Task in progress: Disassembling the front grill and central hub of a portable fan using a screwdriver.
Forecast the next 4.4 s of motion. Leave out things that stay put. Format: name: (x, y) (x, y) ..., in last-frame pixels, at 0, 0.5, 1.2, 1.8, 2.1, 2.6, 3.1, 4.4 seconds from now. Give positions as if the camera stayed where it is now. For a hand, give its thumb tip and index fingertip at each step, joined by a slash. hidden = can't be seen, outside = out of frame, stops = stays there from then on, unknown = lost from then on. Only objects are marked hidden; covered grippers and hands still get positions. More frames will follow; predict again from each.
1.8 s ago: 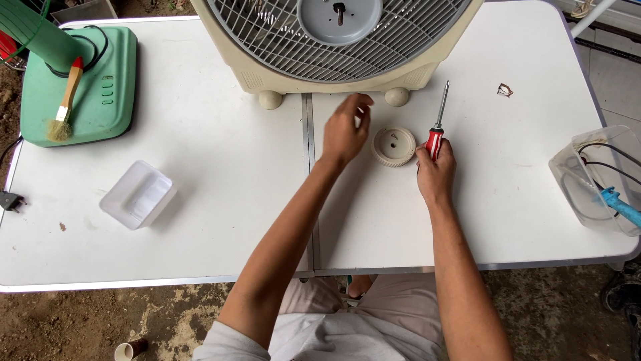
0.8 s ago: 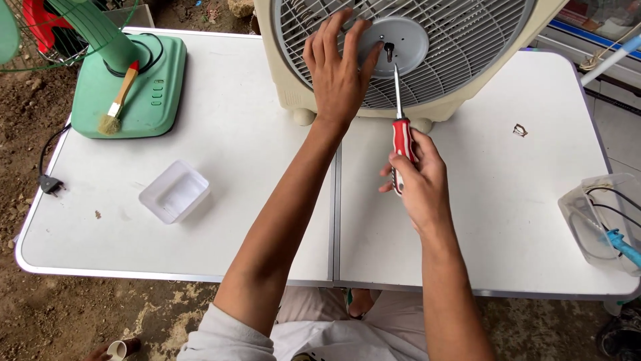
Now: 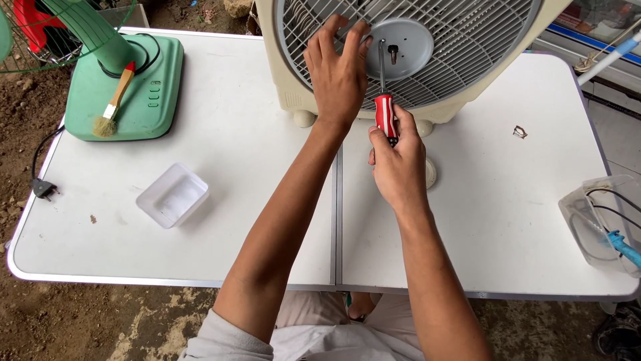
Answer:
red flag-pattern screwdriver: (385, 110) (385, 112) (385, 112) (389, 109) (386, 108) (384, 112) (390, 116) (412, 108)
left hand: (368, 38)/(364, 25) (366, 37)/(360, 31) (375, 41)/(358, 37) (366, 38)/(358, 32) (364, 42)/(356, 34) (364, 38)/(360, 27) (374, 38)/(370, 23) (386, 57)/(390, 65)
right hand: (375, 134)/(383, 108) (376, 133)/(384, 109) (377, 132)/(383, 110) (405, 123)/(376, 99) (387, 115)/(378, 106) (396, 113)/(368, 100) (404, 134)/(382, 109) (404, 130)/(428, 114)

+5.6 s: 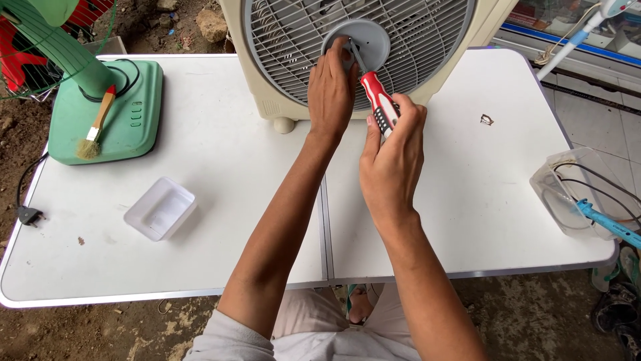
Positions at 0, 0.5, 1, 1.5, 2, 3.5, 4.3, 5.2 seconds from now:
red flag-pattern screwdriver: (376, 92) (376, 92) (362, 100) (368, 109) (355, 88) (375, 67) (373, 72) (370, 81)
small metal screw: (350, 39) (351, 35) (353, 32) (354, 28) (354, 28) (352, 21) (350, 23) (346, 28)
left hand: (355, 63)/(343, 40) (356, 64)/(342, 41) (355, 63)/(345, 40) (333, 49)/(332, 23) (341, 33)/(325, 11) (329, 46)/(350, 27) (324, 56)/(345, 27) (342, 46)/(343, 29)
right hand: (373, 119)/(392, 96) (377, 117)/(386, 94) (352, 129)/(366, 105) (372, 134)/(364, 116) (356, 114)/(349, 89) (378, 90)/(396, 60) (373, 94)/(391, 78) (359, 97)/(380, 84)

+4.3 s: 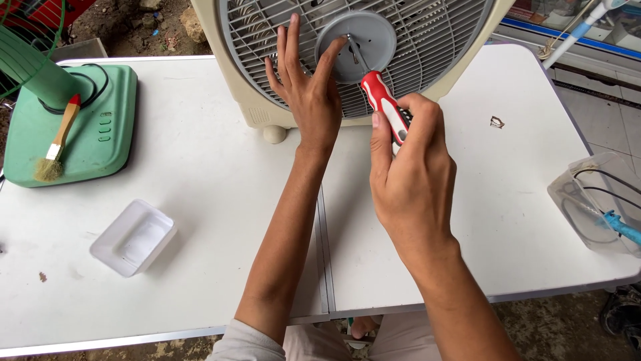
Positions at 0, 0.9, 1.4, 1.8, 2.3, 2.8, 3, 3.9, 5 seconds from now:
red flag-pattern screwdriver: (379, 94) (375, 104) (380, 103) (377, 99) (379, 97) (378, 96) (378, 100) (374, 106) (366, 111)
left hand: (318, 69)/(342, 38) (338, 58)/(339, 40) (346, 57)/(341, 40) (345, 58)/(342, 39) (347, 59)/(344, 41) (349, 58)/(346, 38) (350, 57)/(346, 38) (345, 60)/(346, 39) (348, 63)/(347, 39)
right hand: (379, 119)/(400, 102) (362, 123)/(387, 108) (362, 130)/(397, 116) (384, 136)/(375, 120) (391, 130)/(373, 116) (379, 133)/(378, 103) (383, 136)/(389, 99) (364, 134)/(387, 110) (355, 145)/(361, 119)

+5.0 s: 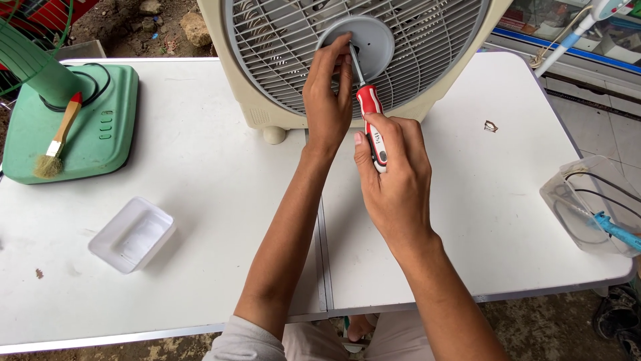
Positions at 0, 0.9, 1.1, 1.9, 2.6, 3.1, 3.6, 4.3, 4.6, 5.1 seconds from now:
red flag-pattern screwdriver: (370, 106) (372, 109) (368, 108) (371, 110) (372, 106) (371, 105) (373, 110) (375, 111) (377, 111) (440, 148)
small metal screw: (350, 42) (352, 44) (351, 44) (353, 44) (350, 44) (348, 43) (350, 46) (352, 48) (349, 48) (350, 66)
left hand: (350, 61)/(350, 37) (347, 66)/(353, 36) (346, 64)/(352, 39) (342, 68)/(353, 36) (343, 66)/(350, 36) (338, 64)/(344, 37) (340, 69)/(348, 39) (342, 68)/(349, 40) (339, 65)/(347, 41) (345, 67)/(350, 58)
right hand: (359, 141)/(364, 115) (365, 152)/(367, 118) (365, 142)/(372, 116) (366, 145)/(362, 121) (367, 142)/(387, 107) (367, 152)/(361, 123) (361, 136)/(383, 117) (376, 152)/(377, 115) (373, 154)/(371, 122) (441, 180)/(453, 154)

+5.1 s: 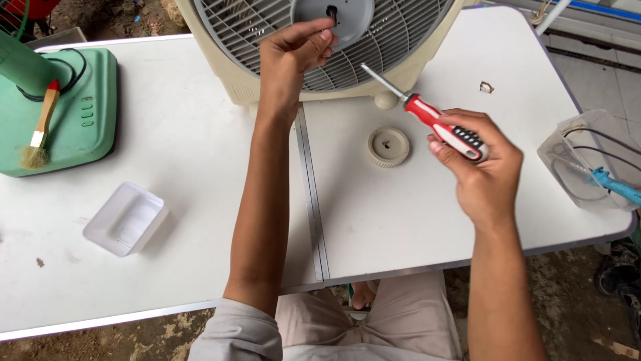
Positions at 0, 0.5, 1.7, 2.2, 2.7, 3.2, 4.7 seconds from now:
red flag-pattern screwdriver: (429, 114) (465, 145) (444, 127) (426, 125) (415, 116) stops
round grey fan grill: (333, 18) (333, 18) (333, 18) (333, 18) (342, 19) (341, 18) (311, 129)
small metal screw: (332, 32) hidden (392, 137) (392, 137) (392, 137) (392, 137) hidden
left hand: (326, 33)/(330, 23) (397, 142)/(405, 139) (399, 154)/(394, 107) (379, 144)/(356, 109) (276, 49)/(217, 44) (257, 39)/(217, 33) (194, 124)/(214, 146)
right hand: (433, 149)/(444, 120) (459, 162)/(469, 147) (445, 142)/(443, 124) (430, 139)/(440, 117) (407, 57)/(472, 13) (377, 42)/outside (384, 129)/(400, 102)

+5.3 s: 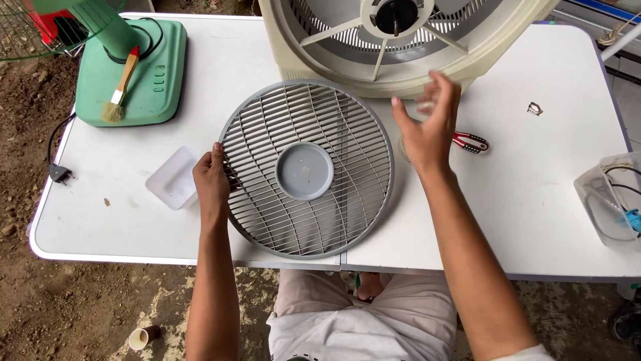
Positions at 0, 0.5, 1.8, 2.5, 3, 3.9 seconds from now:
round grey fan grill: (306, 169) (307, 172) (310, 158) (269, 146) (252, 144) (249, 147)
cream round hub cap: (405, 148) (405, 148) (405, 148) (405, 148) (405, 148) (425, 132)
small black disc: (396, 15) (396, 17) (388, 114) (380, 118) (387, 113) (387, 113)
small translucent plastic tub: (173, 178) (173, 178) (173, 178) (156, 171) (138, 183) (135, 179)
left hand: (217, 143)/(228, 164) (227, 149)/(232, 152) (339, 167)/(329, 138) (296, 147)/(284, 127) (270, 126)/(267, 116) (258, 139)/(248, 147)
right hand: (393, 100)/(430, 73) (379, 30)/outside (381, 125)/(391, 102) (382, 130)/(383, 114) (407, 115)/(412, 95) (405, 160)/(426, 118)

